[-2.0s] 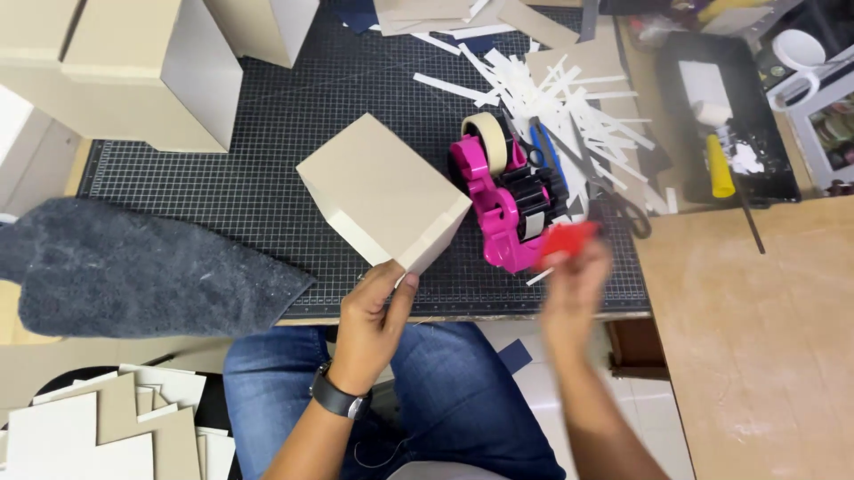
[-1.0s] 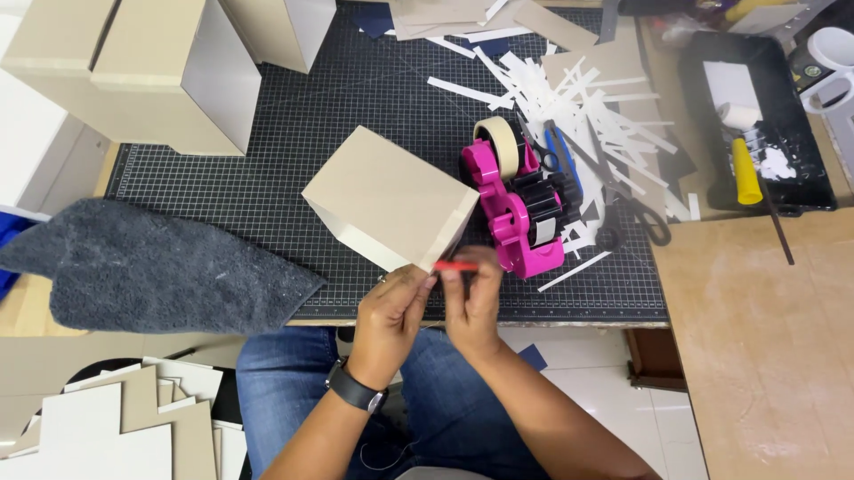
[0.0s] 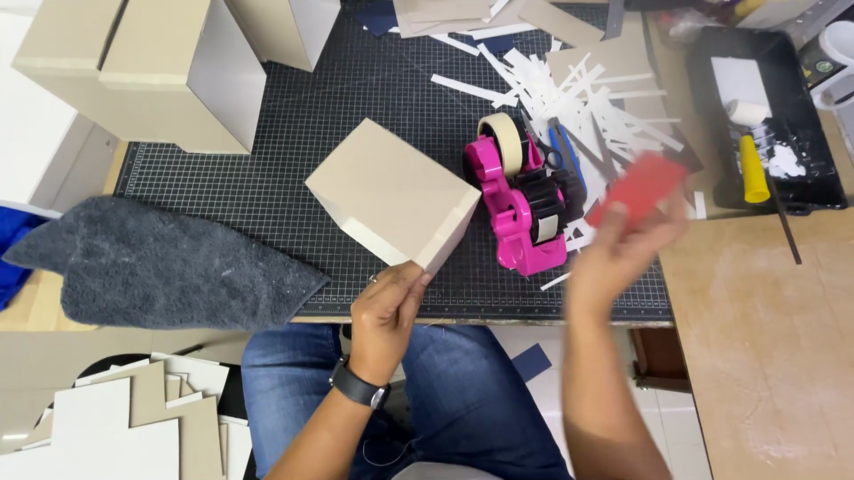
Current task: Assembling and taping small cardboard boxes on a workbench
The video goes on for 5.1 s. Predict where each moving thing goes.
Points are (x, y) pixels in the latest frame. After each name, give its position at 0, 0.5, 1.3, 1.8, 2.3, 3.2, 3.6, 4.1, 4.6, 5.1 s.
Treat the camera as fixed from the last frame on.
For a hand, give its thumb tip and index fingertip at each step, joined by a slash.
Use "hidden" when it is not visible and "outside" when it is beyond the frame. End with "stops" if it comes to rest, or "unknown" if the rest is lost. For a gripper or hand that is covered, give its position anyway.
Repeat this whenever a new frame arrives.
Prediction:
small beige cardboard box: (392, 195) (393, 200) (384, 233) (377, 234) (376, 237) (411, 211) (396, 230) (389, 227) (386, 227) (370, 237)
red plastic scraper: (639, 191) (639, 227) stops
long thin glue brush: (785, 224) (785, 224) (785, 224) (785, 224) (785, 224) (785, 224) (785, 224) (847, 179) (826, 180) (833, 196)
left hand: (430, 276)/(432, 270) (426, 288)/(428, 273) (427, 302)/(451, 279) (405, 328)/(413, 299) (324, 225)/(334, 201) (491, 246)/(500, 186) (475, 208)/(455, 199) (466, 203)/(446, 198) (466, 189)/(440, 201) (459, 189)/(443, 191)
right hand: (619, 198)/(675, 189) (478, 285)/(526, 227) (446, 295)/(481, 174) (449, 283)/(470, 173) (447, 291)/(453, 292) (505, 223)/(511, 190) (800, 228)/outside outside/(840, 170) (838, 175)/(822, 172) (827, 178)/(824, 182)

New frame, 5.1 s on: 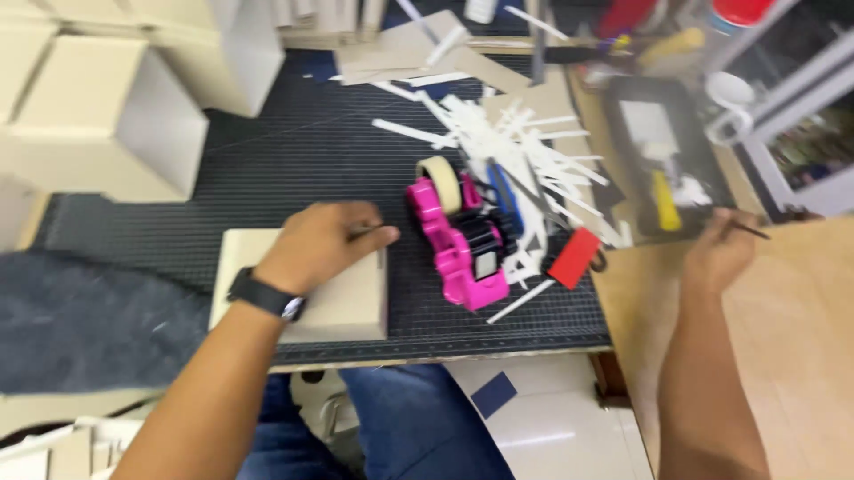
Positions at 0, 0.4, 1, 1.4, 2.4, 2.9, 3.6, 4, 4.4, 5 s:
long thin glue brush: (731, 223) (687, 253) (604, 311) (523, 367) (507, 375) (497, 318) (717, 220) (723, 212) (724, 223) (685, 291)
left hand: (392, 233)/(380, 235) (391, 247)/(381, 245) (392, 239)/(368, 250) (380, 235)/(377, 248) (383, 242)/(385, 253) (381, 237)/(385, 251) (386, 230)/(386, 248) (387, 227)/(388, 247) (380, 229)/(385, 254) (385, 229)/(382, 259)

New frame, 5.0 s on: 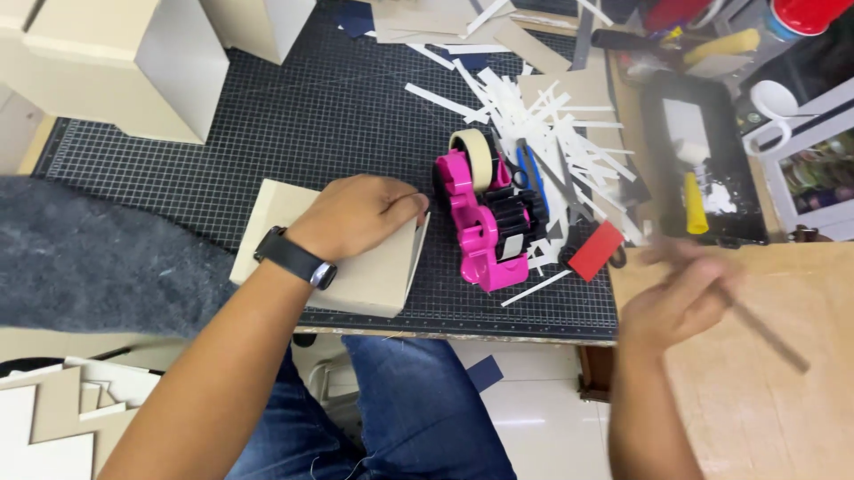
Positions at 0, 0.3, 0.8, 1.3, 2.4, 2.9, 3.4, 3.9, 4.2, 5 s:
small beige cardboard box: (334, 251) (333, 250) (333, 250) (335, 252) (333, 251) (334, 252) (328, 252) (327, 260) (346, 280) (346, 250)
long thin glue brush: (727, 300) (541, 327) (530, 330) (536, 325) (541, 255) (558, 258) (753, 237) (713, 243) stops
left hand: (423, 199)/(413, 230) (421, 195)/(416, 220) (419, 195)/(412, 225) (421, 195)/(415, 223) (428, 181)/(408, 223) (425, 182)/(410, 223) (427, 206)/(418, 245) (437, 250)/(412, 272) (451, 306)/(417, 306) (441, 285)/(479, 259)
right hand: (713, 260)/(684, 258) (535, 317)/(507, 304) (518, 318)/(491, 305) (528, 311)/(501, 301) (543, 244)/(516, 236) (561, 245)/(536, 237) (748, 221)/(747, 222) (771, 280)/(793, 280) (412, 368)/(386, 302) (403, 335)/(388, 313)

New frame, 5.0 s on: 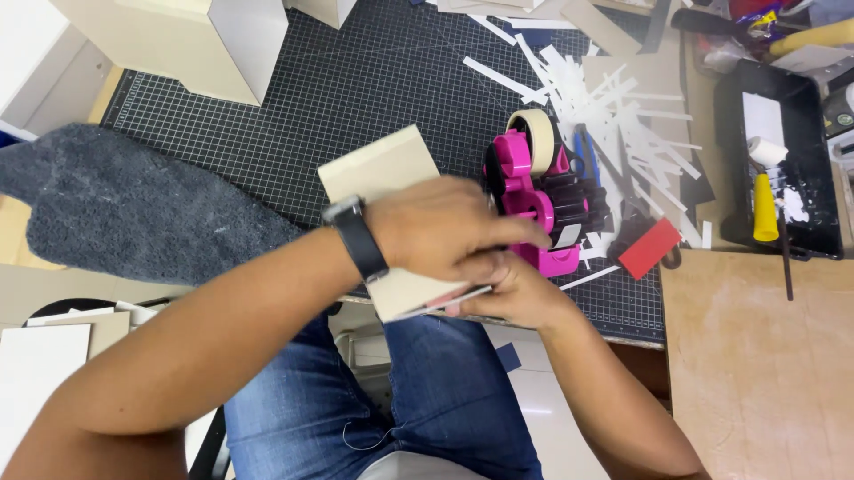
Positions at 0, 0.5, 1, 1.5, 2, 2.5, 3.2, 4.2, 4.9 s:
small beige cardboard box: (404, 224) (417, 175) (412, 169) (412, 162) stops
left hand: (503, 268)/(546, 246) (416, 253)/(422, 174) (413, 243)/(417, 207) (411, 234)/(416, 201) (416, 231)/(421, 198) (417, 232)/(425, 198) (418, 230)/(428, 198) (421, 236)/(428, 199) (407, 233)/(426, 199)
right hand: (450, 314)/(437, 291) (443, 248)/(456, 226) (456, 228)/(457, 219) (462, 220)/(457, 212) (463, 217)/(468, 210) (465, 216)/(468, 208) (465, 214)/(467, 206) (464, 218)/(480, 206) (464, 218)/(482, 206)

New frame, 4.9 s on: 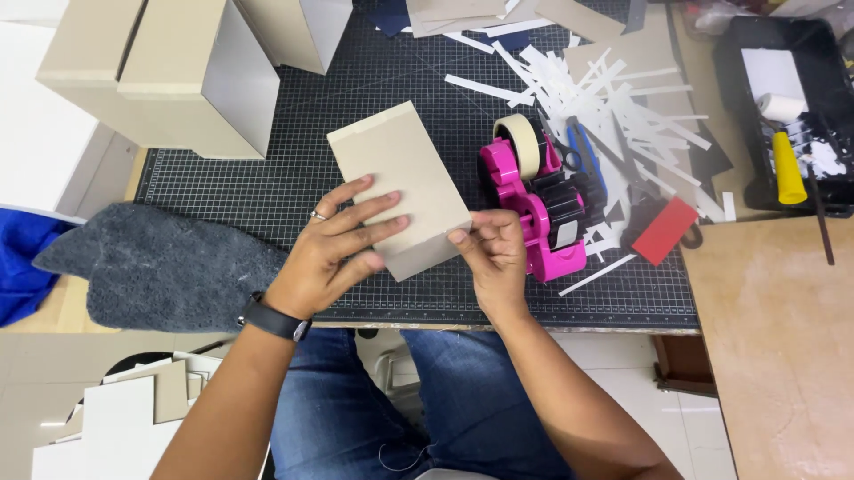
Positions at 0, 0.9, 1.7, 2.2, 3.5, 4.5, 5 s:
short piece of masking tape: hidden hidden (565, 209) (560, 199) (405, 245) (401, 249) (402, 253)
left hand: (391, 260)/(408, 225) (392, 246)/(406, 228) (389, 242)/(404, 226) (381, 248)/(401, 228) (384, 234)/(399, 227) (391, 239)/(400, 226) (410, 237)/(401, 226)
right hand: (459, 232)/(475, 219) (605, 168)/(577, 167) (574, 183)/(590, 195) (566, 191)/(576, 189) (417, 281)/(408, 253) (415, 282)/(406, 254) (413, 272)/(409, 261)

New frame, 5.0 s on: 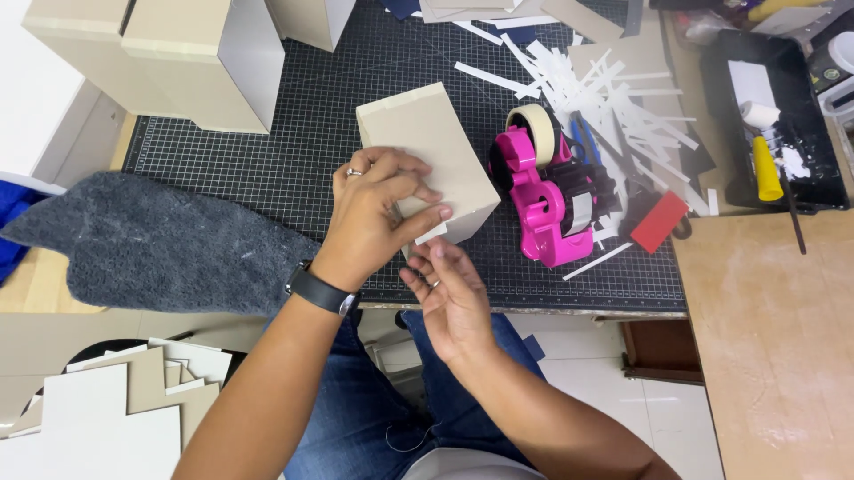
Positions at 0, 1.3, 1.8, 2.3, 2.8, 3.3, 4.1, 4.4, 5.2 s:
short piece of masking tape: hidden hidden hidden hidden hidden hidden (571, 185) (566, 183) (482, 201)
left hand: (445, 214)/(437, 203) (445, 208)/(435, 202) (436, 223)/(438, 203) (442, 230)/(435, 205) (454, 231)/(436, 202) (447, 213)/(441, 203) (431, 168)/(402, 109) (421, 175)/(395, 127) (465, 177)/(486, 177)
right hand: (437, 251)/(432, 241) (434, 234)/(433, 241) (432, 234)/(434, 244) (460, 216)/(501, 204) (512, 190)/(540, 184) (626, 155)/(600, 156) (582, 170)/(596, 179) (569, 173)/(583, 176) (498, 225)/(487, 209)

